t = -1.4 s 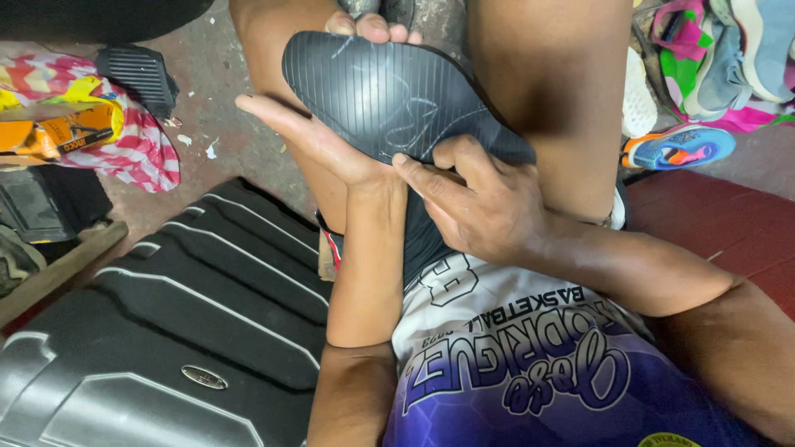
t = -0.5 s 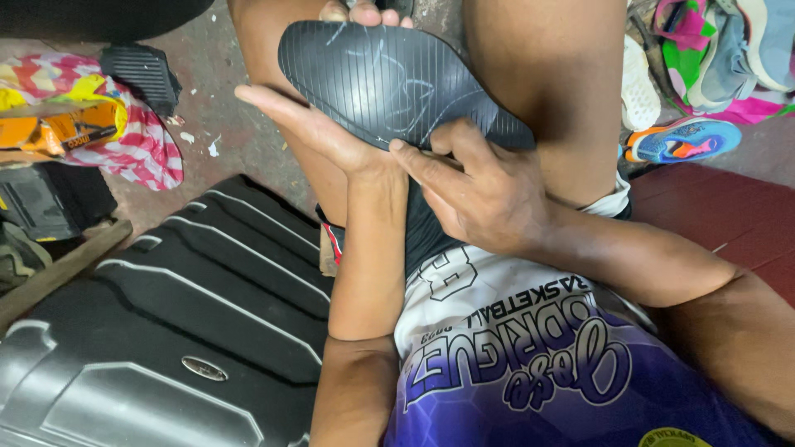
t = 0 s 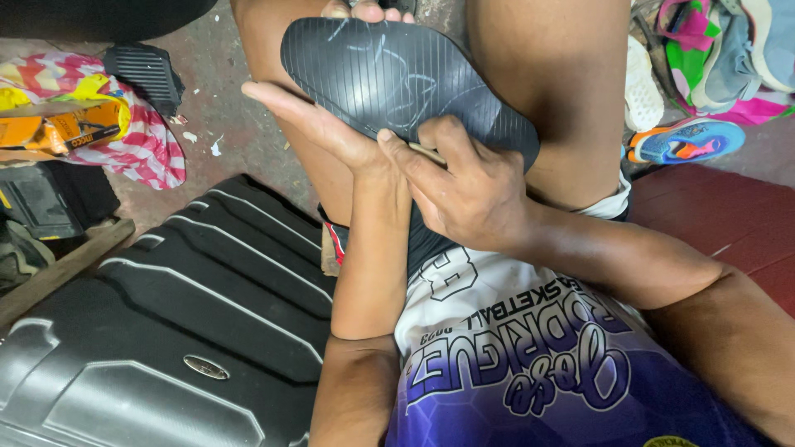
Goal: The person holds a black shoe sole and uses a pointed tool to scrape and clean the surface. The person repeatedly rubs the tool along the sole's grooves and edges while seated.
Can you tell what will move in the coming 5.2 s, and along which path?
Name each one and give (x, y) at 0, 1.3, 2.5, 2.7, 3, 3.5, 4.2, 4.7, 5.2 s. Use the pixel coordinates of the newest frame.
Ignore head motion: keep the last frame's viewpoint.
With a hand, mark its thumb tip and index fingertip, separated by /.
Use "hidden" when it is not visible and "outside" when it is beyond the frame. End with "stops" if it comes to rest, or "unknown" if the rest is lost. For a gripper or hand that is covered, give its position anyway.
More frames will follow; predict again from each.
wooden-handled pointed tool: (425, 151) (424, 160) (455, 150) (456, 149) (453, 152) (431, 152) (449, 148) (435, 148) (400, 131)
left hand: (216, 83)/(338, 10) (223, 108)/(335, 29) (235, 46)/(340, 17) (235, 54)/(344, 20) (238, 58)/(350, 12) (230, 72)/(346, 5) (229, 64)/(336, 20) (220, 61)/outside (230, 61)/outside
right hand: (412, 169)/(386, 136) (410, 174)/(385, 144) (438, 172)/(417, 145) (440, 171)/(417, 147) (440, 176)/(416, 148) (409, 157)/(391, 134) (437, 172)/(414, 143) (419, 160)/(397, 133) (388, 156)/(370, 126)

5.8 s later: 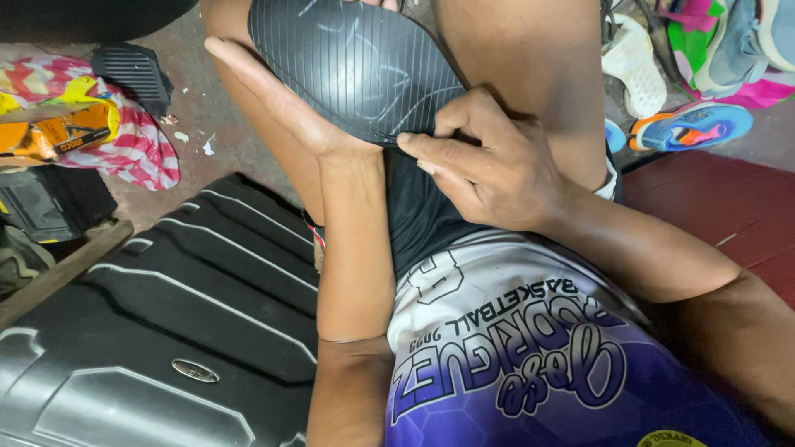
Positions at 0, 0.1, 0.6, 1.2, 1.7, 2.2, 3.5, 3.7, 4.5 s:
black shoe with ribbed sole: (379, 72) (381, 72) (381, 73) (380, 65) (370, 76) (376, 73) (385, 66) (382, 66) (366, 48)
wooden-handled pointed tool: (440, 140) (441, 140) (429, 145) (410, 134) (410, 145) (420, 144) (447, 133) (445, 133) (386, 109)
left hand: (191, 32)/(320, 1) (194, 34)/outside (200, 46)/outside (223, 80)/(280, 14) (192, 66)/outside (211, 68)/outside (220, 42)/outside (227, 43)/outside (253, 47)/outside
right hand: (428, 160)/(407, 142) (428, 159)/(406, 141) (413, 154)/(391, 137) (388, 146)/(373, 127) (403, 157)/(387, 131) (404, 155)/(380, 131) (424, 152)/(407, 126) (427, 154)/(405, 128) (401, 131)/(380, 104)

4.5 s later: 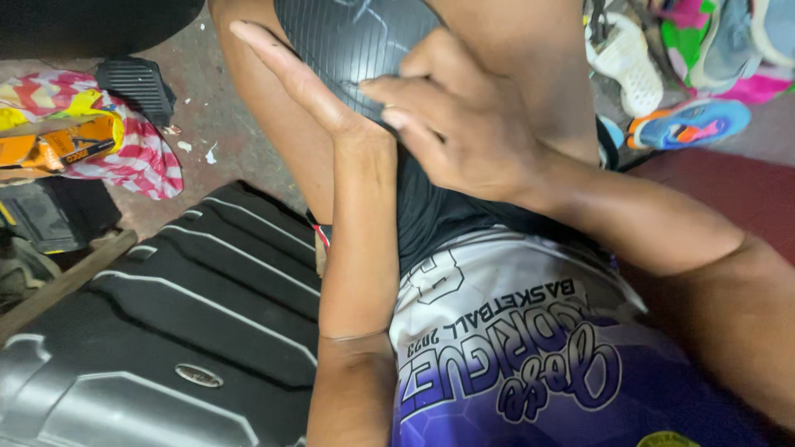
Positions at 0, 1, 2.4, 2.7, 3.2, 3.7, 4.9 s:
black shoe with ribbed sole: (366, 43) (377, 40) (376, 44) (370, 35) (368, 51) (373, 51) (364, 92)
wooden-handled pointed tool: (385, 97) (372, 99) (417, 109) (387, 94) (434, 107) (437, 116) (549, 59)
left hand: (254, 43)/outside (269, 42)/outside (351, 11)/outside (330, 16)/outside (273, 4)/outside (329, 8)/outside (184, 46)/outside
right hand: (401, 120)/(379, 92) (394, 120)/(375, 91) (409, 122)/(386, 95) (378, 118)/(354, 81) (426, 130)/(411, 101) (419, 134)/(401, 107) (544, 75)/(547, 50)

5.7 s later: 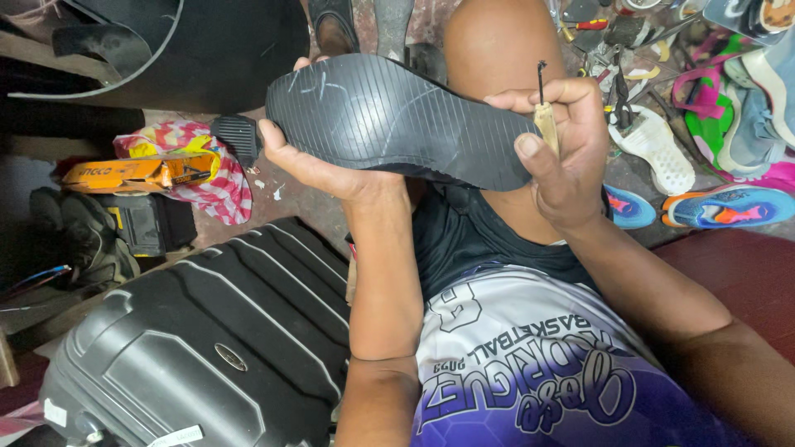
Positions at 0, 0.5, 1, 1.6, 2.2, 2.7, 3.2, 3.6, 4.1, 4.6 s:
black shoe with ribbed sole: (400, 122) (413, 152) (418, 149) (420, 135) (389, 113) (381, 93) (389, 58) (388, 40) (395, 49) (399, 42)
wooden-handled pointed tool: (544, 118) (584, 80) (463, 187) (489, 133) (503, 136) (482, 136) (493, 98) (507, 32) (534, 111) (537, 109)
left hand: (261, 121)/(297, 64) (321, 193)/(336, 176) (397, 216)/(351, 168) (406, 137)/(375, 99) (362, 88)/(357, 122) (335, 51)/(341, 104) (339, 38)/(362, 56) (430, 84)/(417, 61) (427, 72)/(407, 59) (418, 54)/(408, 49)
right hand: (525, 141)/(542, 105) (558, 81)/(563, 60) (446, 191)/(434, 166) (475, 136)/(472, 116) (460, 148)/(473, 142) (450, 150)/(457, 124) (474, 103)/(493, 81) (473, 66)/(503, 52) (530, 123)/(529, 78) (533, 116)/(527, 74)

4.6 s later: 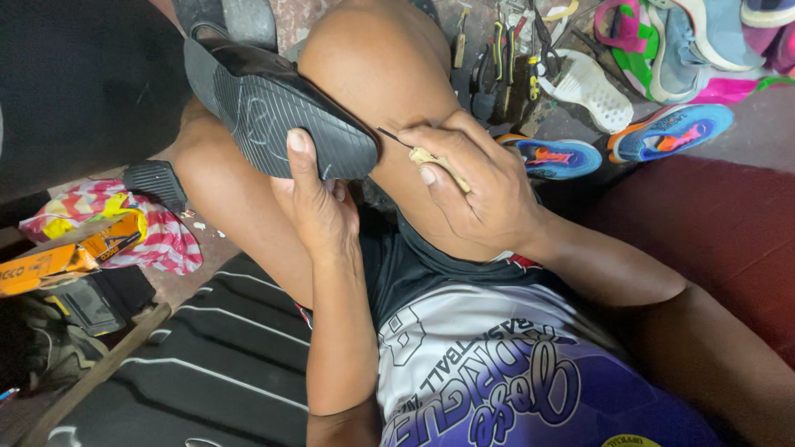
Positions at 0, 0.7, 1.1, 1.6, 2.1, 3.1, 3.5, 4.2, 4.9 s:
black shoe with ribbed sole: (267, 109) (263, 109) (262, 108) (268, 112) (271, 109) (273, 105) (281, 99) stops
left hand: (287, 125)/(286, 104) (319, 131)/(296, 109) (317, 130)/(293, 110) (342, 144)/(303, 113) (345, 139)/(310, 111) (362, 138)/(318, 111) (367, 138)/(334, 111) (368, 148)/(333, 123) (367, 152)/(340, 131)
right hand: (428, 163)/(406, 127) (420, 172)/(398, 141) (421, 176)/(397, 145) (422, 185)/(398, 145) (423, 187)/(398, 147) (417, 187)/(401, 142) (411, 176)/(405, 134) (412, 169)/(401, 128) (408, 171)/(394, 130)

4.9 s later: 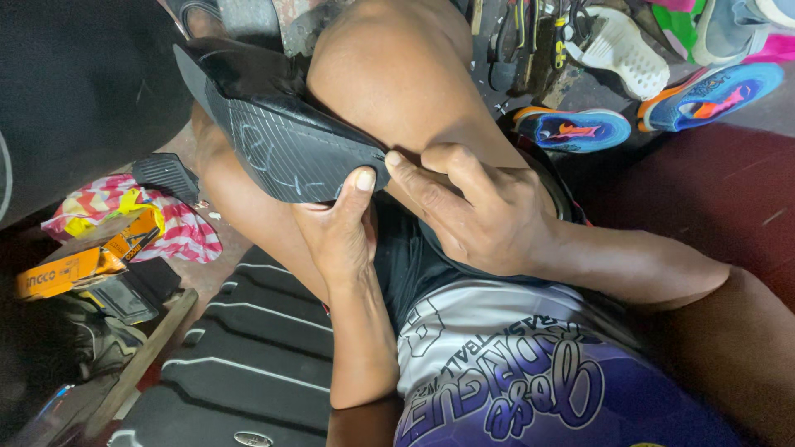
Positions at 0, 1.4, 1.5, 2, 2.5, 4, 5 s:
black shoe with ribbed sole: (271, 124) (270, 124) (270, 120) (294, 134) (320, 152) (399, 179) (388, 190)
wooden-handled pointed tool: (426, 170) (432, 176) (430, 171) (430, 125) (440, 151) (480, 143) (460, 180)
left hand: (369, 170)/(339, 147) (376, 168)/(338, 138) (380, 166)/(343, 137) (381, 185)/(340, 135) (361, 199)/(380, 198) (429, 192)/(384, 169) (401, 194)/(369, 181)
right hand: (412, 197)/(393, 160) (420, 201)/(399, 170) (412, 201)/(397, 170) (412, 131)/(394, 102) (406, 188)/(415, 133) (463, 163)/(460, 121) (463, 196)/(442, 165)

